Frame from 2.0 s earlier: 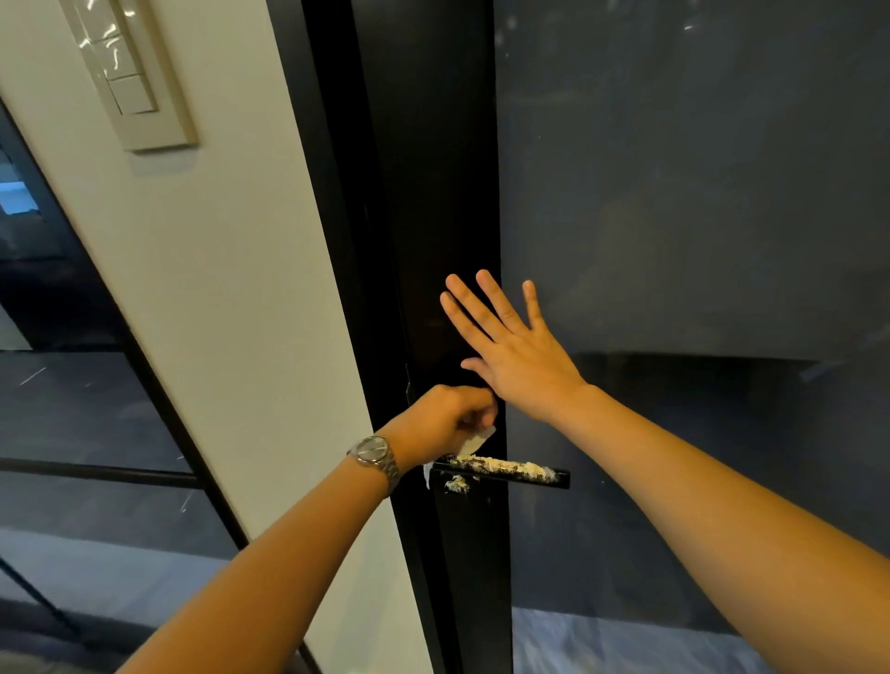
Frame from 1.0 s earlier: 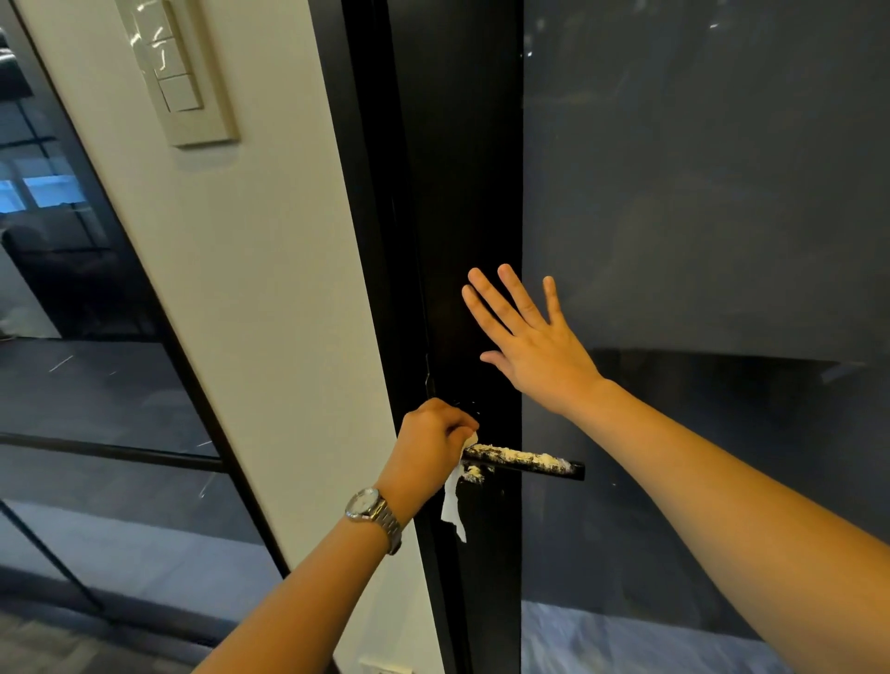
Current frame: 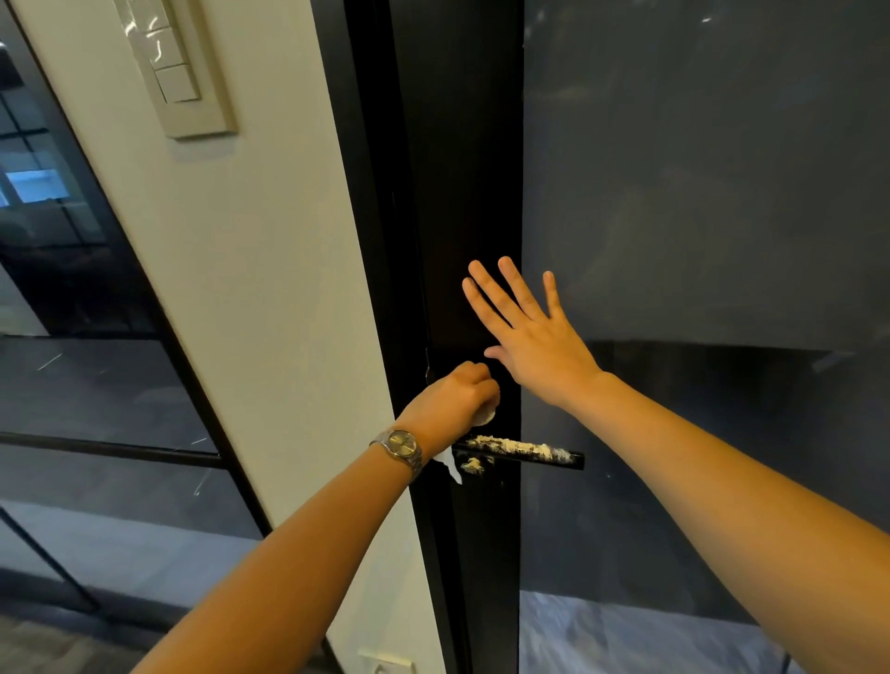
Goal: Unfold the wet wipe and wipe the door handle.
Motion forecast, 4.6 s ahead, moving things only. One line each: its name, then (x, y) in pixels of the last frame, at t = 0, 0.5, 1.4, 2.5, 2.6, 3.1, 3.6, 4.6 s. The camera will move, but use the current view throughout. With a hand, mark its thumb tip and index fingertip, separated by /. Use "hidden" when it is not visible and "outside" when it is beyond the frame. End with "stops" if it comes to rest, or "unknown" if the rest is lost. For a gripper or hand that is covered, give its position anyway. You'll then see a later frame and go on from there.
white wet wipe: (451, 453) (452, 447) (485, 425) (470, 488) (476, 494) (509, 458) (501, 453) (566, 490)
left hand: (479, 411)/(484, 406) (465, 391)/(463, 387) (489, 418)/(505, 409) (490, 422)/(490, 420) (495, 434)/(495, 448) (517, 438)/(503, 443) (547, 498)/(538, 509) (576, 455)/(564, 452)
right hand: (488, 348)/(472, 279) (489, 348)/(473, 277) (489, 351)/(473, 279) (488, 352)/(471, 278) (489, 351)/(472, 278) (502, 350)/(475, 280) (499, 352)/(474, 283) (560, 355)/(500, 300)

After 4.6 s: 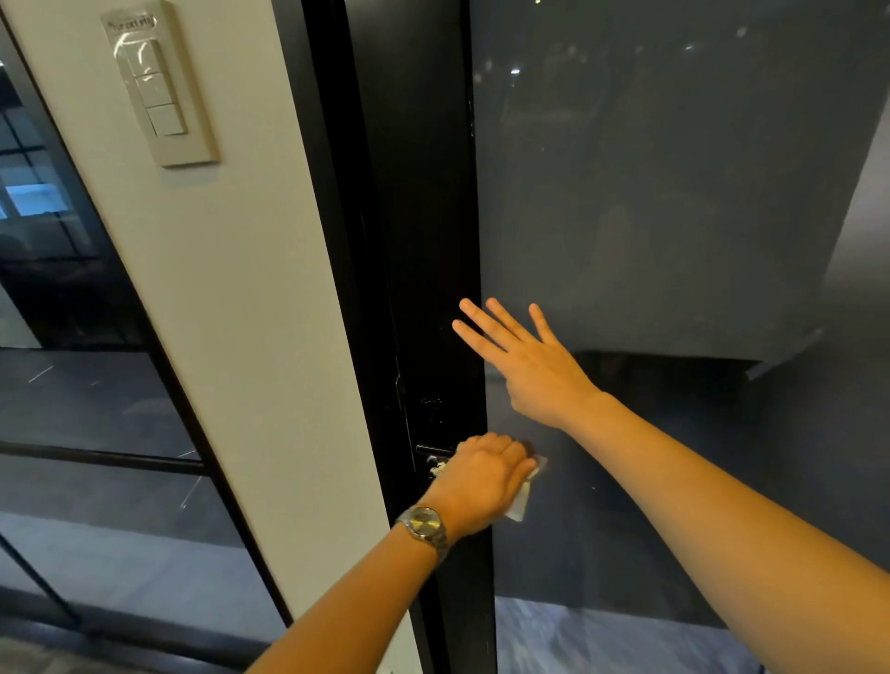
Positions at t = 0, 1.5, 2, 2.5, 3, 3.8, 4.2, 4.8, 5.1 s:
white wet wipe: (521, 489) (512, 440) (522, 448) (499, 460) (478, 460) (433, 447) (460, 407) (443, 404) (425, 455)
left hand: (531, 456)/(522, 454) (465, 405)/(459, 409) (446, 363)/(459, 330) (445, 355)/(464, 318) (421, 351)/(463, 316) (407, 350)/(465, 317) (451, 392)/(459, 355) (419, 381)/(426, 382) (419, 431)/(414, 427)
right hand: (517, 363)/(460, 313) (530, 398)/(522, 411) (535, 413)/(542, 421) (501, 459)/(495, 449) (484, 452)/(466, 417) (445, 460)/(410, 452) (464, 385)/(446, 372) (487, 380)/(474, 369) (466, 431)/(457, 424)

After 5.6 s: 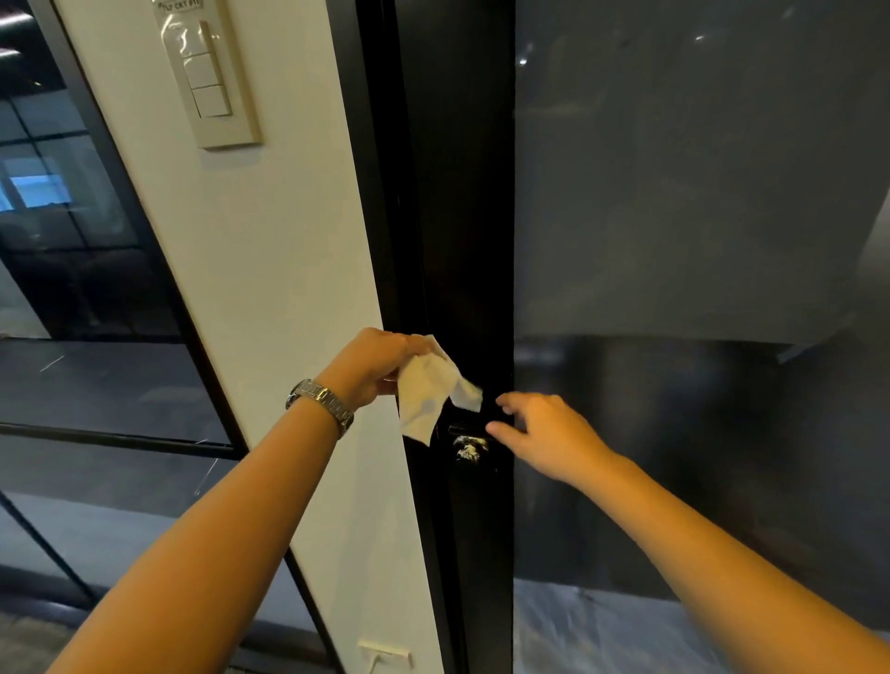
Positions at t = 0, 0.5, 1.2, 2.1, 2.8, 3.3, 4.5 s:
white wet wipe: (430, 388) (446, 416) (463, 396) (470, 397) (456, 408) (447, 363) (476, 395)
left hand: (432, 346)/(427, 350) (461, 377)/(463, 374) (464, 393)/(479, 386) (480, 386)/(488, 387) (460, 387)/(458, 381) (472, 392)/(492, 383) (472, 390)/(482, 382)
right hand: (488, 417)/(493, 391) (470, 428)/(490, 413) (468, 428)/(496, 422) (489, 432)/(510, 424) stops

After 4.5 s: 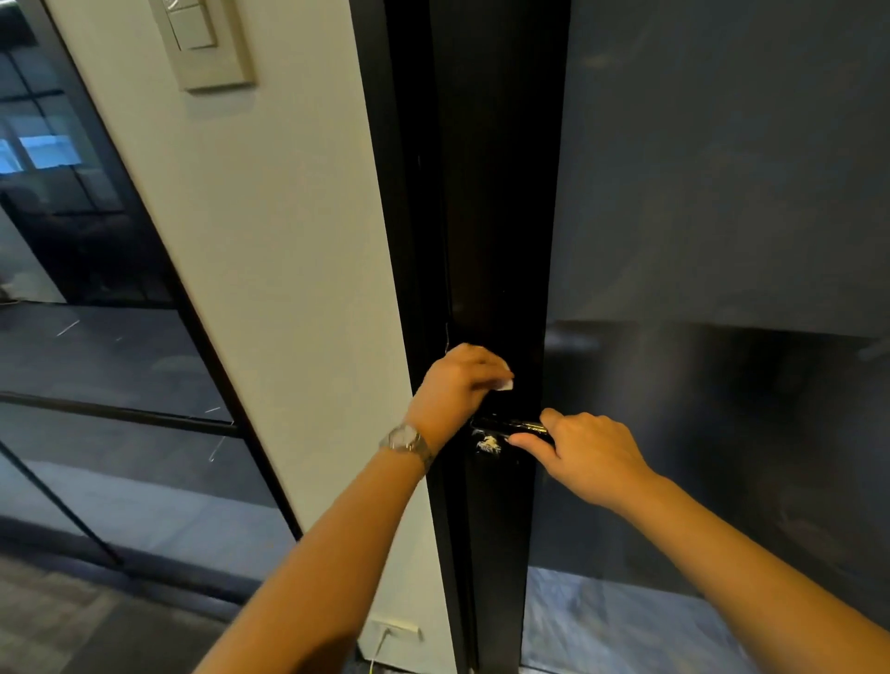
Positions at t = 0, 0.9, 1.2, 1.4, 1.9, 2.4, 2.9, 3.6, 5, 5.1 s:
white wet wipe: (501, 385) (503, 436) (496, 378) (484, 386) (499, 389) (528, 449) (550, 456) (600, 478) (576, 482) (561, 471)
left hand: (497, 379)/(508, 370) (476, 400)/(486, 398) (522, 410)/(533, 406) (507, 427)/(523, 402) (540, 443)/(551, 419) (534, 429)/(553, 412) (573, 431)/(560, 431) (605, 456)/(604, 434) (610, 447)/(575, 447) (597, 451)/(563, 439)
right hand: (512, 430)/(539, 423) (510, 432)/(536, 427) (510, 430)/(539, 425) (519, 448)/(544, 436) (601, 447)/(591, 407) (614, 452)/(603, 423) (597, 454)/(582, 422) (594, 333)/(549, 270) (534, 343)/(504, 269) (538, 339)/(505, 267)

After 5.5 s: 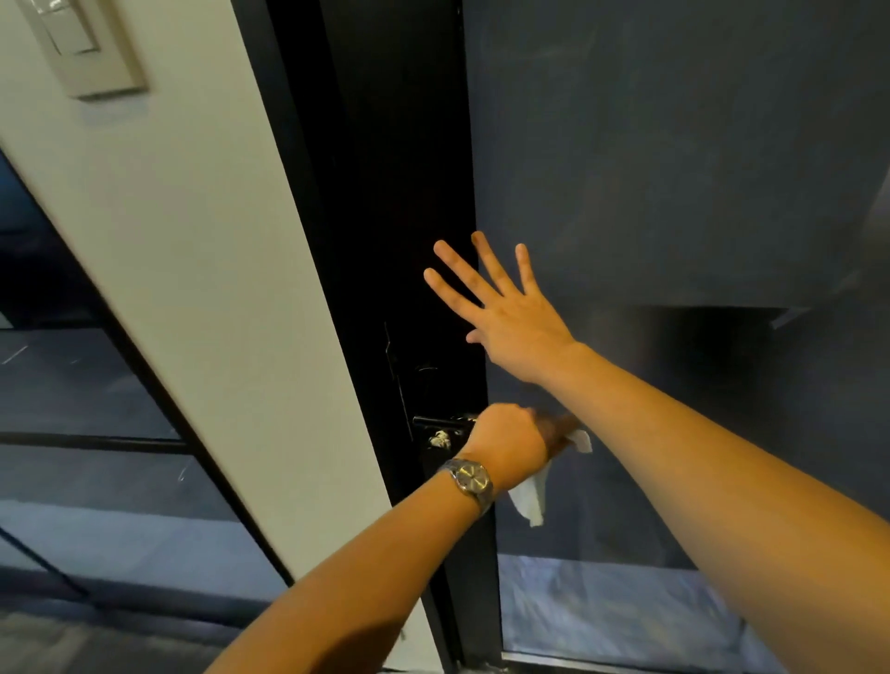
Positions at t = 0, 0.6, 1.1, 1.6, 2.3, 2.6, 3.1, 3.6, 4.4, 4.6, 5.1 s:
white wet wipe: (533, 486) (458, 434) (442, 392) (432, 378) (413, 438) (395, 440) (433, 478) (422, 474) (420, 525) (405, 494) (418, 451)
left hand: (571, 426)/(557, 413) (452, 418)/(460, 408) (420, 357)/(422, 354) (399, 399)/(406, 390) (438, 447)/(436, 440) (395, 460)/(399, 455) (417, 469)/(434, 465) (381, 440)/(374, 467) (433, 499)/(430, 483) (406, 473)/(395, 456) (409, 432)/(417, 415)
right hand: (471, 327)/(430, 264) (470, 330)/(431, 264) (469, 332)/(428, 265) (469, 334)/(429, 266) (477, 336)/(432, 266) (426, 408)/(413, 401) (443, 491)/(440, 506) (459, 499)/(457, 482) (450, 507)/(448, 503) (471, 463)/(469, 463) (497, 421)/(490, 411)

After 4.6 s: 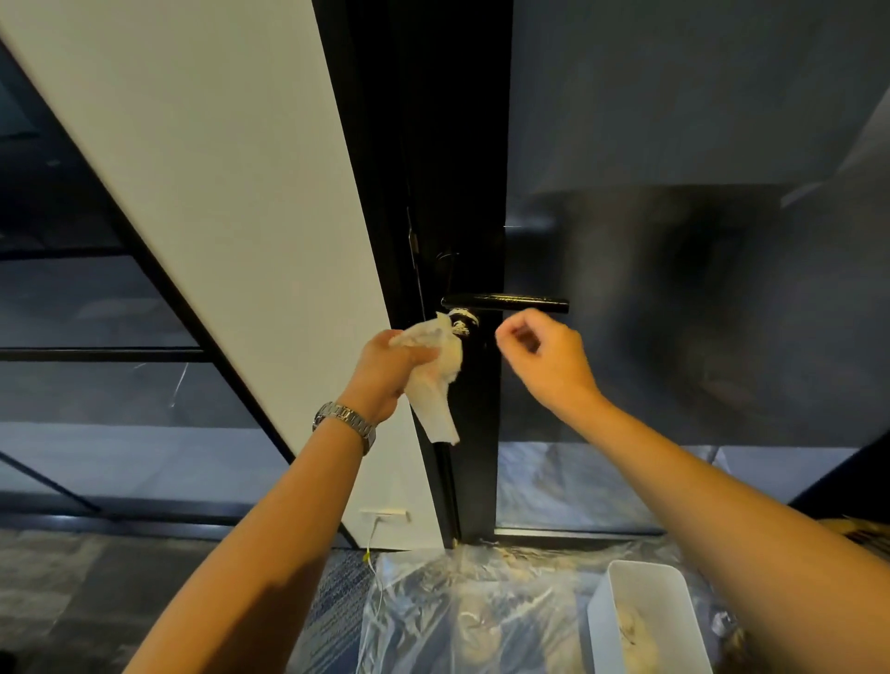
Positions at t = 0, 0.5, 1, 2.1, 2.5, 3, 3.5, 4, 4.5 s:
white wet wipe: (434, 372) (440, 338) (460, 320) (487, 334) (475, 321) (447, 313) (482, 328) (484, 333) (454, 343)
left hand: (435, 352)/(421, 340) (431, 319)/(436, 306) (448, 323)/(456, 315) (478, 335)/(480, 317) (476, 331)/(467, 305) (455, 325)/(457, 308) (473, 340)/(469, 331) (462, 346)/(466, 320) (461, 336)/(442, 313)
right hand: (501, 336)/(499, 336) (525, 298)/(517, 290) (520, 297)/(514, 286) (500, 298)/(513, 298) (498, 298)/(511, 294) (498, 299)/(513, 294) (513, 299)/(510, 309) stops

